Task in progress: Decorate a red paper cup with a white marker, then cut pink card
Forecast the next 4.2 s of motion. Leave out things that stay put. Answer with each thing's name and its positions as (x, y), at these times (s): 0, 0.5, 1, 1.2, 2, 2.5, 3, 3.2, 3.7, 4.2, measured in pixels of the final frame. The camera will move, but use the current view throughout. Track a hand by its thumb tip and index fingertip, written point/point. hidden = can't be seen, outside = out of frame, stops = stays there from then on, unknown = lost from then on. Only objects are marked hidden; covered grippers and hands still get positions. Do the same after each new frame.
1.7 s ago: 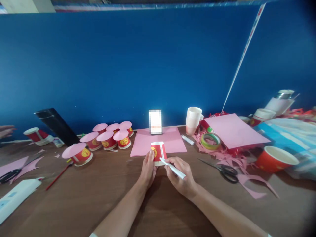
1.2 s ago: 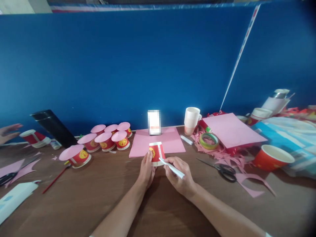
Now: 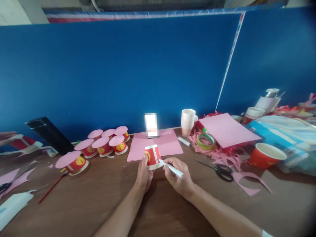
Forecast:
white marker: (172, 169) (172, 168) (172, 167) (173, 168) (177, 160) (174, 162) (180, 161) (177, 165) (171, 167) (169, 167)
right hand: (167, 165)/(165, 165) (168, 164)/(165, 165) (168, 164)/(166, 165) (168, 164)/(165, 165) (172, 158)/(169, 156) (170, 160)/(166, 155) (174, 160)/(170, 155) (171, 165)/(166, 165) (165, 168)/(164, 171) (164, 168)/(164, 171)

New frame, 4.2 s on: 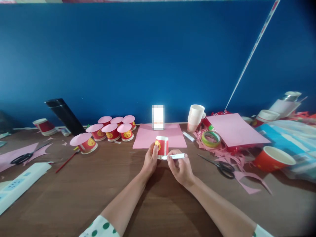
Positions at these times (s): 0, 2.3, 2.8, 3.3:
white marker: (174, 157) (179, 151) stops
right hand: (170, 157)/(168, 160) (175, 152)/(173, 155) stops

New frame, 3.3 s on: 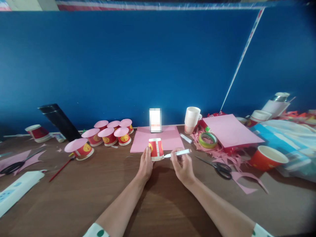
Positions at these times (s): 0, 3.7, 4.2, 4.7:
white marker: (178, 153) (172, 159) (173, 163) (171, 158)

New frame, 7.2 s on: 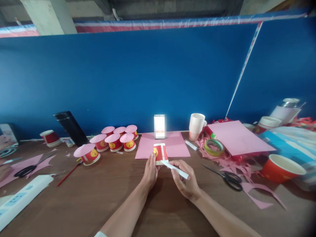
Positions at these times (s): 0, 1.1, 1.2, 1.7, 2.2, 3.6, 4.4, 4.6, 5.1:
right hand: (174, 169)/(170, 166) (176, 168)/(172, 166) (176, 168)/(172, 166) (178, 166)/(173, 164) (178, 166)/(174, 164) (178, 164)/(173, 163) (176, 167)/(173, 165) stops

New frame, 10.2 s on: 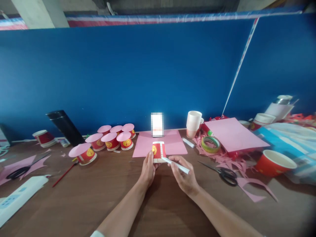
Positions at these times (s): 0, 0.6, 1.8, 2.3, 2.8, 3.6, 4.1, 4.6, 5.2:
white marker: (177, 165) (175, 166) (176, 166) (176, 165) (175, 165) (176, 165) (178, 162) (179, 162) (176, 156)
right hand: (173, 164)/(170, 161) (171, 165)/(168, 163) (172, 165)/(169, 163) (172, 163)/(169, 164) (172, 164)/(169, 164) (173, 163)/(170, 165) (174, 161)/(171, 159) (175, 161)/(171, 156) (177, 161)/(174, 147)

